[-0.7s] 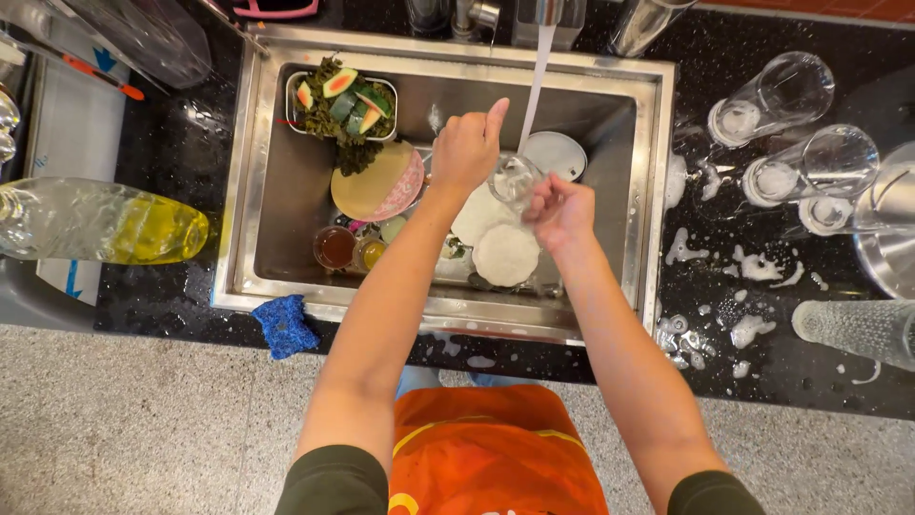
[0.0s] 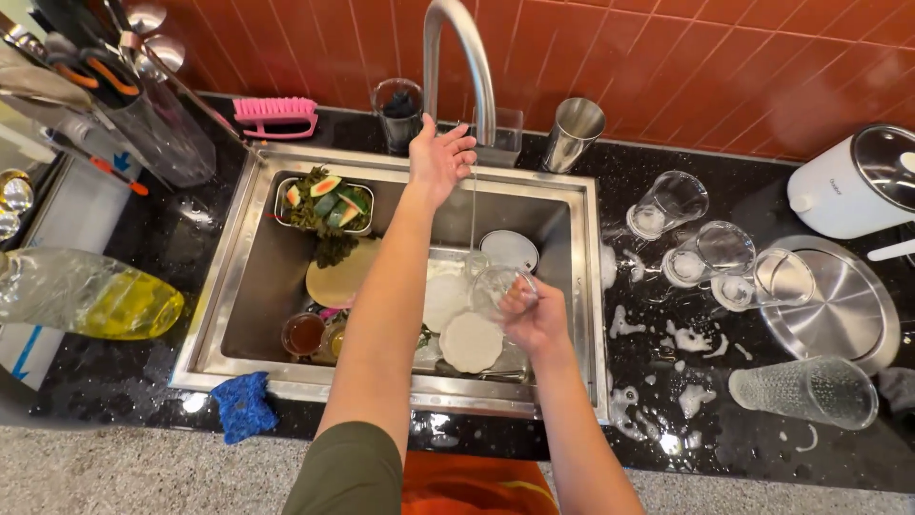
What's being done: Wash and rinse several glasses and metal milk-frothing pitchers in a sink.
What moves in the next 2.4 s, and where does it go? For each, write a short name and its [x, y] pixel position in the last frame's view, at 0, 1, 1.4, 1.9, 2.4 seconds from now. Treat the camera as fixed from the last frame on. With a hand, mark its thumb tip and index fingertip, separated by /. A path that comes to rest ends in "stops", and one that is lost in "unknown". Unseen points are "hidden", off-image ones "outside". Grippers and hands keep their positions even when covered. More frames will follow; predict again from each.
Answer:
small clear drinking glass: [499, 289] outside outside outside outside
left hand: [423, 115]/[467, 130] outside outside outside outside
right hand: [524, 275]/[530, 292] [138, 466]/[134, 498] outside outside outside

